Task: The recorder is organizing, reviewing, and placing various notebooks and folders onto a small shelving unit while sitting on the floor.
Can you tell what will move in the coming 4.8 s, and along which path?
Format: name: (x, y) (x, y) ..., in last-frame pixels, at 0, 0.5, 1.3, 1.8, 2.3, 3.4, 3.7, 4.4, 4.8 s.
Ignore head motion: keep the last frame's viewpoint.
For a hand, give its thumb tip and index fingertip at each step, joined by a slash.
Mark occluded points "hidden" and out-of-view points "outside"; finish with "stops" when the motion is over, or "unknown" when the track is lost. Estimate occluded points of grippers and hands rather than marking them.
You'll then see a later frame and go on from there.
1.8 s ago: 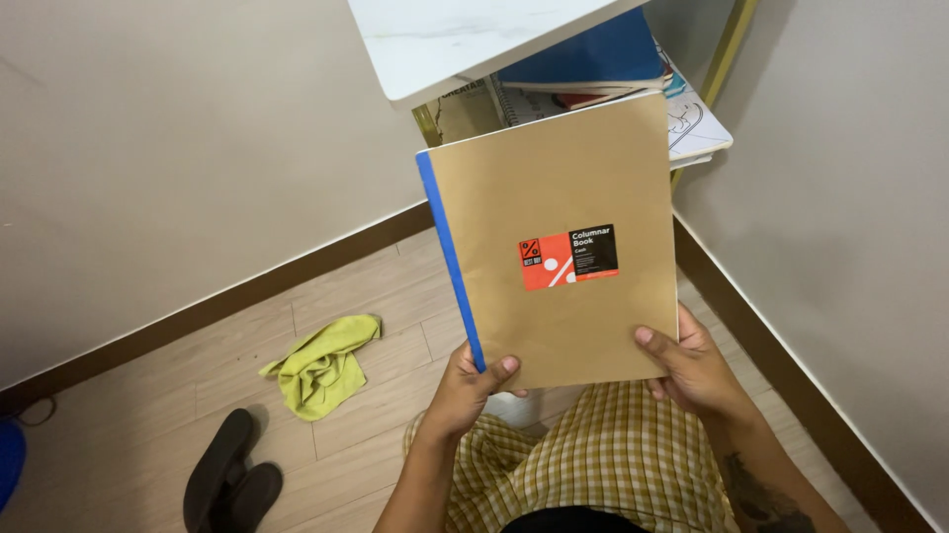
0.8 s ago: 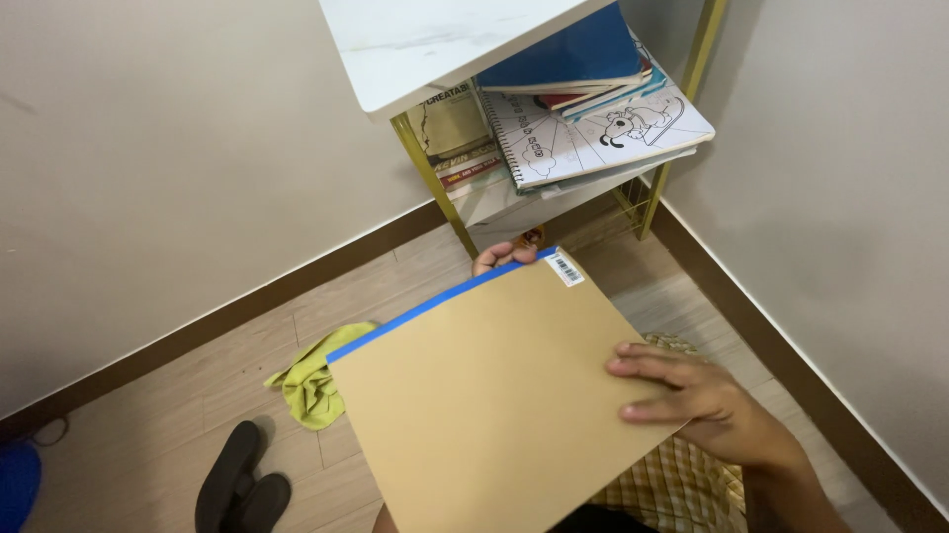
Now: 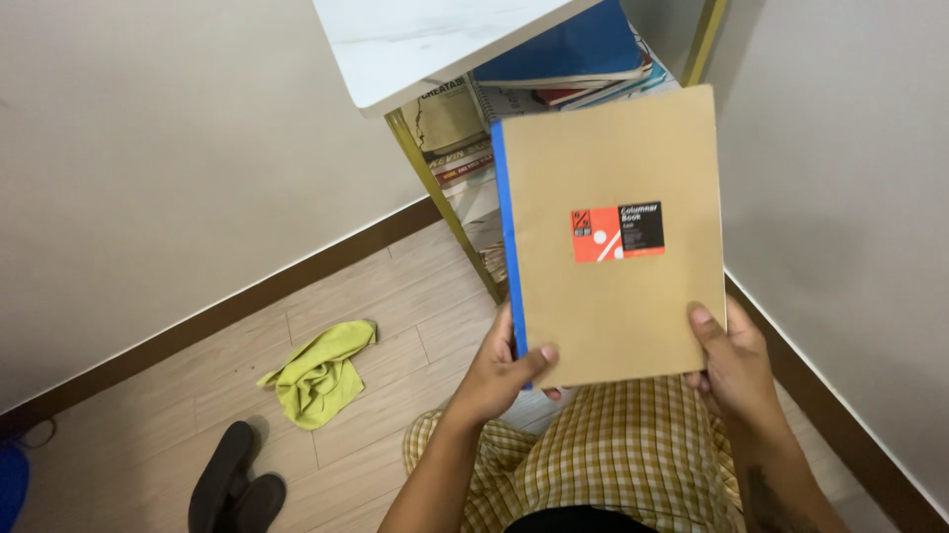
brown columnar book with blue spine: (611, 240) (578, 95) (621, 185) (542, 384) (440, 343) (402, 343) (358, 384) (320, 390) (320, 390)
yellow-green cloth: (319, 373) (319, 373) (319, 373) (319, 373) (319, 373) (347, 503) outside outside (318, 532)
left hand: (549, 339)/(537, 290) (540, 350)/(547, 312) (489, 326)/(528, 307) (503, 445)/(510, 427) (403, 383)/(406, 374) (380, 497)/(359, 463) outside/(408, 526) outside/(401, 503) (468, 273)/(465, 270)
right hand: (699, 304)/(679, 297) (661, 139)/(650, 116) (713, 271)/(699, 234) (644, 388)/(631, 368) (496, 355)/(489, 342) (455, 348)/(452, 341) (398, 376)/(391, 370) (558, 297)/(550, 301) (661, 110)/(668, 90)

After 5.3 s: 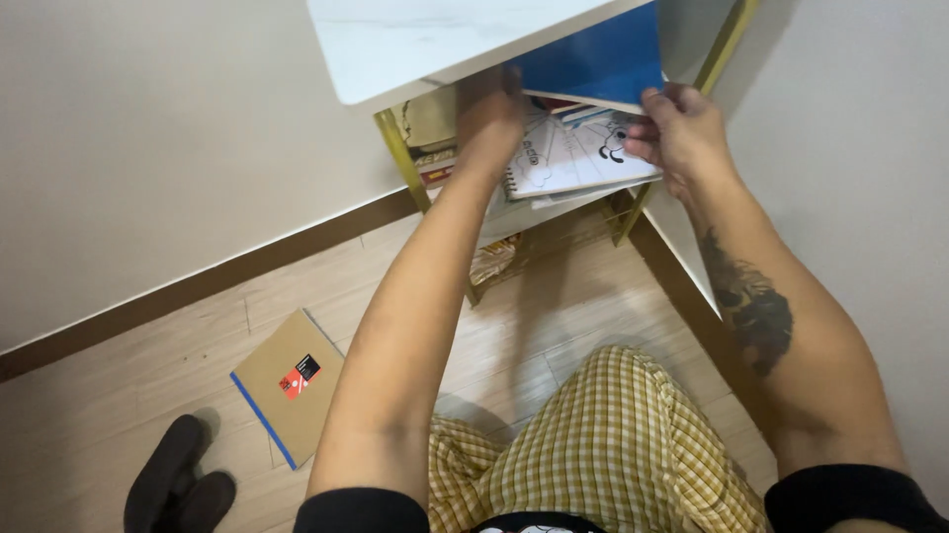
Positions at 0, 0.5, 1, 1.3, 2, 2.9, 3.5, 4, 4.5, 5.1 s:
blue Pixel notebook: (596, 59) (591, 88) (574, 190) (533, 296) (337, 368) (262, 432) stops
left hand: (516, 70)/(510, 68) (515, 113)/(505, 104) (504, 269)/(506, 244) (472, 378)/(469, 372) (357, 446)/(352, 437) (275, 489)/(273, 476) (377, 390)/(371, 378) (503, 195)/(504, 175) (510, 85)/(501, 58) (504, 38)/(497, 36)
right hand: (648, 93)/(654, 89) (670, 130)/(658, 123) (642, 277)/(646, 253) (603, 376)/(601, 349) (448, 380)/(440, 357) (341, 390)/(336, 384) (454, 314)/(448, 309) (563, 164)/(554, 156) (589, 82)/(584, 53) (610, 59)/(610, 39)

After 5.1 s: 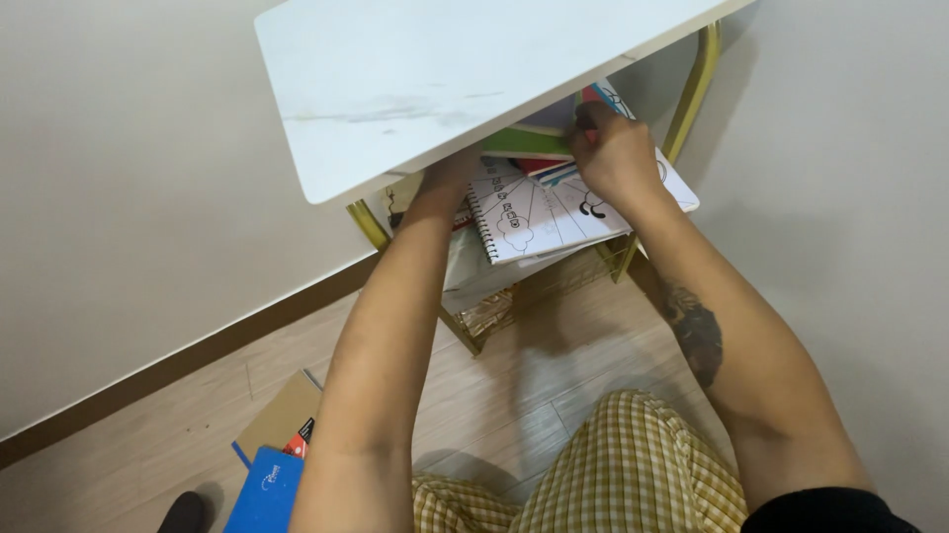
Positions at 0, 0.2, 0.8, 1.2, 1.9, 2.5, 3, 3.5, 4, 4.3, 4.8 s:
purple spiral notebook: (546, 117) (539, 119) (507, 159) (506, 218) (503, 302) (500, 319) (499, 322) (510, 320) (508, 314) stops
left hand: (478, 114)/(472, 109) (474, 123)/(467, 116) (466, 208)/(453, 203) (495, 278)/(494, 259) (495, 364)/(487, 351) (496, 391)/(444, 339) (503, 403)/(433, 340) (520, 420)/(434, 348) (513, 428)/(451, 352) (459, 421)/(502, 386) (470, 403)/(502, 389)
right hand: (578, 134)/(576, 114) (572, 133)/(574, 122) (579, 169)/(585, 182) (574, 242)/(567, 237) (558, 353)/(569, 308) (562, 372)/(581, 323) (566, 380)/(578, 330) (568, 385)/(586, 333) (606, 374)/(594, 328) (595, 372)/(605, 321) (588, 374)/(604, 320)

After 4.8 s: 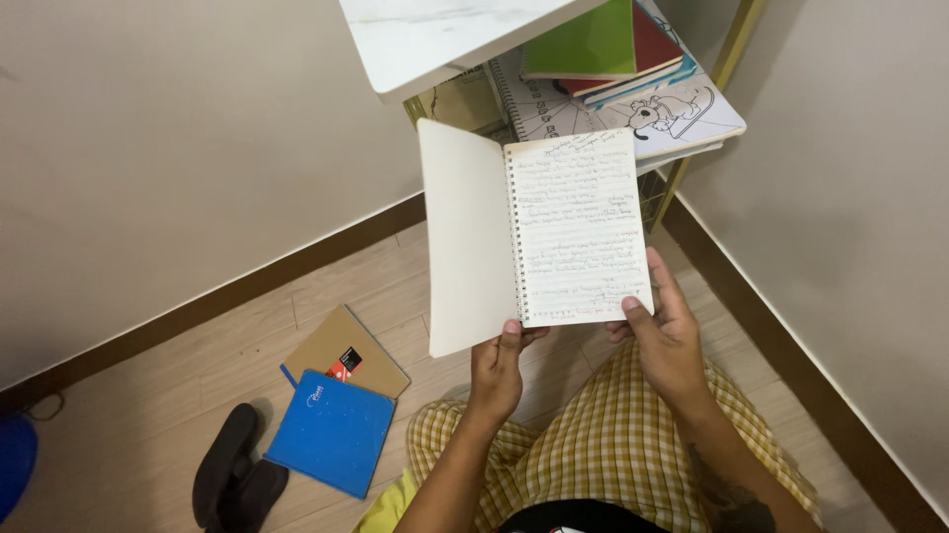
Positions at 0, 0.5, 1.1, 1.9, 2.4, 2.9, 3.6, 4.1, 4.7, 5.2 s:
purple spiral notebook: (556, 230) (553, 230) (551, 238) (548, 222) (548, 218) (554, 221) (553, 225) (595, 265) (544, 365) (366, 386)
left hand: (512, 318)/(541, 312) (516, 320)/(528, 309) (551, 323)/(515, 275) (529, 333)/(532, 274) (545, 310)/(533, 266) (534, 299)/(537, 308) (543, 307)/(540, 299) (551, 314)/(537, 277) (487, 398)/(498, 376) (391, 416)/(393, 402)
right hand: (628, 298)/(647, 250) (620, 309)/(631, 261) (568, 328)/(565, 291) (543, 347)/(561, 291) (553, 326)/(568, 281) (568, 314)/(586, 271) (582, 318)/(598, 273) (666, 282)/(659, 278) (608, 311)/(612, 270) (575, 324)/(570, 310)

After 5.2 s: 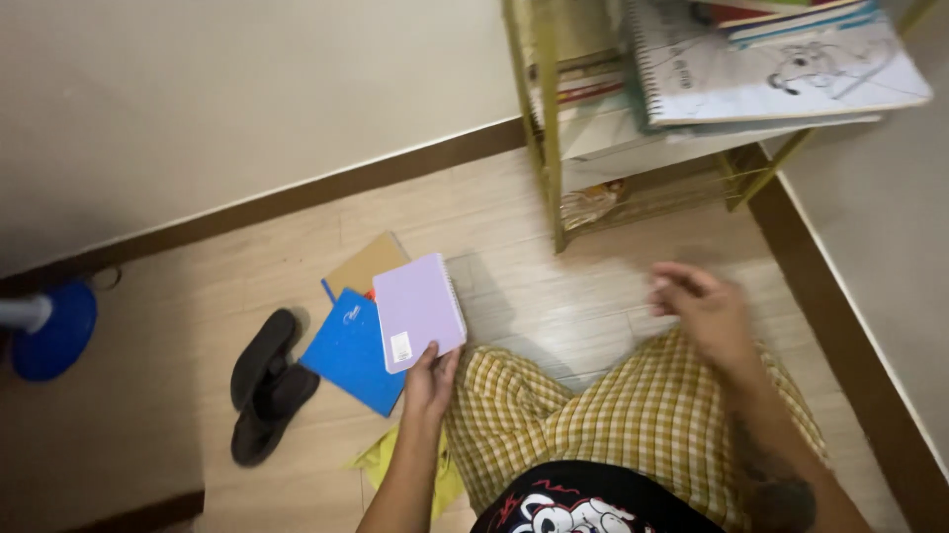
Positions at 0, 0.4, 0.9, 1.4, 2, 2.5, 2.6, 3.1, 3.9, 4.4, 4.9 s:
purple spiral notebook: (420, 311) (417, 321) (382, 328) (371, 311) stops
lime Green Apple notebook: outside outside outside outside outside outside outside (736, 51) (674, 176) (616, 246) (598, 291)
left hand: (435, 344)/(438, 331) (450, 359)/(446, 347) (395, 368)/(391, 359) (480, 312)/(480, 300) (575, 301)/(581, 294) (608, 293)/(613, 288) (612, 295)/(617, 290) (620, 281)/(634, 278) (633, 248)/(633, 225) (605, 281)/(592, 259) (568, 281)/(551, 251)
right hand: (660, 287)/(654, 271) (457, 335)/(455, 314) (442, 333)/(435, 319) (584, 252)/(580, 237) (796, 32)/outside (817, 7)/outside (831, 11)/outside (825, 122)/(800, 117) (755, 262)/(759, 237) (675, 293)/(667, 263) (658, 310)/(633, 293)

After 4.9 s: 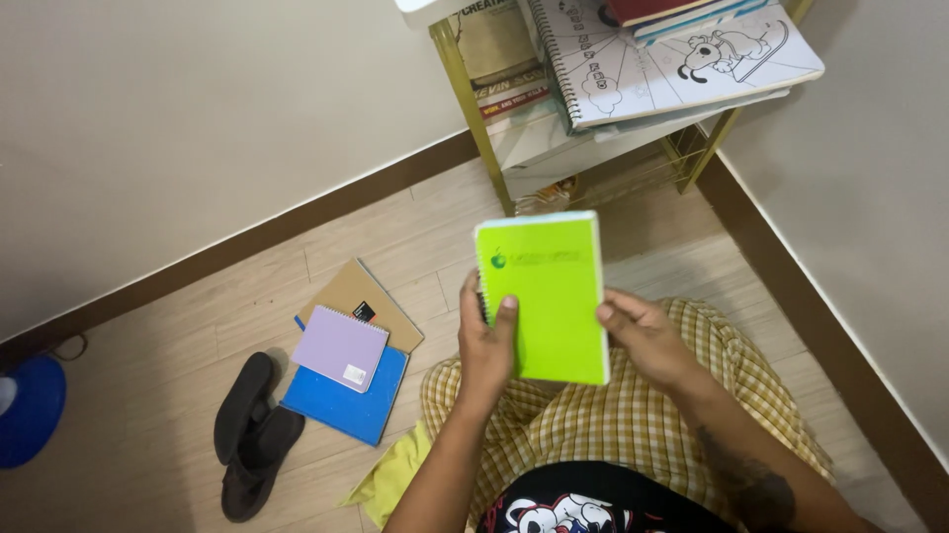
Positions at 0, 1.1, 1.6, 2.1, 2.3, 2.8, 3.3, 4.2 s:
lime Green Apple notebook: (543, 298) (546, 344) (536, 329) (539, 313) (548, 321) (575, 328) (574, 327) (544, 308)
left hand: (510, 293)/(493, 266) (469, 334)/(484, 318) (478, 310)/(502, 293) (434, 310)/(490, 287) (456, 315)/(503, 300) (532, 318)/(561, 331) (556, 318)/(562, 333) (504, 314)/(524, 304)
right hand: (602, 307)/(580, 294) (598, 322)/(563, 328) (615, 305)/(573, 312) (613, 292)/(584, 294) (594, 315)/(579, 310) (598, 326)/(582, 334) (579, 337)/(580, 307) (536, 351)/(533, 310)

